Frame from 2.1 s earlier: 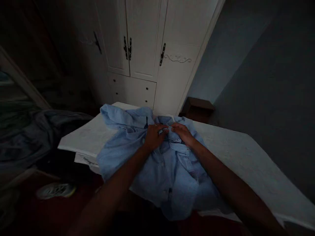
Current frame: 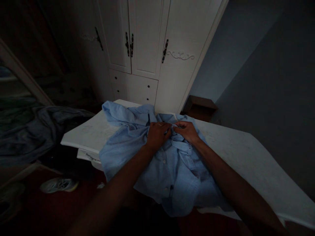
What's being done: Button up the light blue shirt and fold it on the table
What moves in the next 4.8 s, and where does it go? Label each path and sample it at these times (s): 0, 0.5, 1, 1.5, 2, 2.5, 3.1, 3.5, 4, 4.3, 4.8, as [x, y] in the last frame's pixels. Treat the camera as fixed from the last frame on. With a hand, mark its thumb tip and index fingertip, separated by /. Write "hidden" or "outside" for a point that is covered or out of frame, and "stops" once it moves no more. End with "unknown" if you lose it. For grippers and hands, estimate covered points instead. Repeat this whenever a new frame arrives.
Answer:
left hand: [171, 129]/[173, 126] [170, 131]/[170, 127] [167, 131]/[169, 128] [170, 131]/[169, 128] [171, 131]/[169, 129] [169, 129]/[169, 125] [167, 129]/[167, 127] [168, 129]/[167, 126] [163, 123]/[165, 120] [137, 113]/[137, 112] [129, 113]/[135, 119]
right hand: [173, 128]/[172, 128] [172, 129]/[171, 130] [171, 128]/[170, 127] [170, 130]/[167, 128] [172, 128]/[168, 129] [171, 127]/[168, 126] [170, 129]/[166, 127] [169, 128]/[167, 127] [182, 118]/[182, 119] [200, 115]/[200, 116] [214, 116]/[214, 114]

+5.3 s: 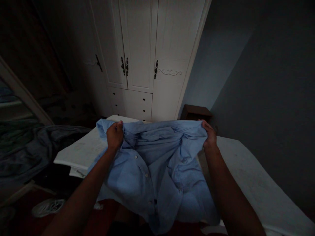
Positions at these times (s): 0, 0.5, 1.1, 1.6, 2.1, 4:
light blue shirt: [157, 169] [155, 169] [155, 169] [155, 169] [156, 170] [143, 167]
left hand: [121, 121]/[122, 130] [153, 125]/[153, 119] [167, 133]/[168, 134] [161, 127]/[161, 127] [128, 119]/[128, 121] [107, 125]/[107, 127]
right hand: [202, 122]/[202, 121] [194, 122]/[195, 120] [196, 122]/[196, 119] [196, 122]/[197, 120] [195, 123]/[196, 122] [176, 148]/[175, 142]

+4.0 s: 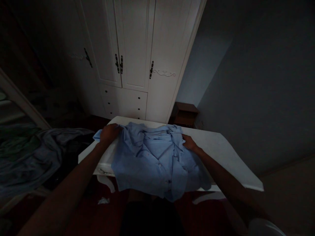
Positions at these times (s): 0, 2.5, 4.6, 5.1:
light blue shirt: [157, 159] [150, 122] [135, 141] [130, 139]
left hand: [122, 127]/[120, 129] [135, 32]/[137, 38] [125, 134]/[125, 126] [135, 146]/[120, 130]
right hand: [180, 142]/[179, 138] [206, 60]/[203, 59] [164, 130]/[158, 119] [134, 154]/[136, 138]

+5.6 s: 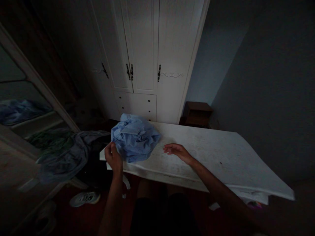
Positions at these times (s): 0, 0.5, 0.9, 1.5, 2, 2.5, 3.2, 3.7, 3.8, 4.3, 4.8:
left hand: [113, 145]/[113, 143] [170, 155]/[170, 156] [171, 156]/[171, 158] [167, 155]/[168, 156] [171, 159]/[170, 162] [175, 169]/[171, 169] [177, 172]/[176, 164] [166, 165]/[160, 173] [158, 164]/[156, 169] [120, 139]/[119, 134] [123, 131]/[124, 129]
right hand: [168, 149]/[164, 147] [232, 164]/[230, 173] [223, 164]/[222, 173] [222, 165]/[224, 174] [222, 165]/[220, 172] [221, 166]/[218, 167] [221, 166]/[219, 167] [218, 165]/[217, 167] [210, 161]/[209, 164] [146, 140]/[146, 130] [157, 125]/[152, 122]

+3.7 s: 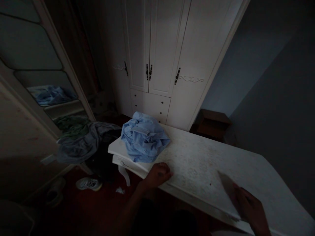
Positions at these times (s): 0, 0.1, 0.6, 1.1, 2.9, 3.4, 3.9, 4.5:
light blue shirt: [144, 137] [144, 137] [143, 137] [146, 136] hidden [200, 158] [187, 170] [186, 171]
left hand: [173, 174]/[164, 181] [164, 170]/[160, 176] [130, 135]/[129, 130] [134, 128]/[135, 127] unknown
right hand: [234, 190]/[232, 191] [224, 183]/[222, 185] [154, 142]/[156, 131] [169, 128]/[164, 125] unknown

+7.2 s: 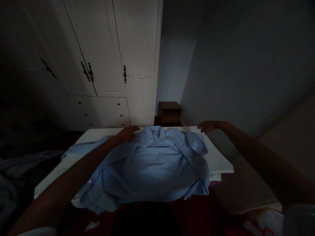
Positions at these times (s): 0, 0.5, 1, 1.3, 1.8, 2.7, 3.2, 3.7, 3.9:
left hand: [134, 135]/[139, 129] [151, 133]/[151, 132] [143, 125]/[141, 123] [132, 151]/[128, 149] [121, 164]/[118, 162] [130, 130]/[133, 136] [138, 130]/[139, 130] [149, 139]/[152, 137] [150, 125]/[149, 125]
right hand: [201, 130]/[198, 128] [194, 147]/[187, 138] [190, 143]/[185, 135] [190, 140]/[188, 138] [200, 131]/[199, 133] [163, 135]/[161, 136] [163, 134]/[157, 131] [163, 134]/[162, 133] [163, 127]/[162, 127]

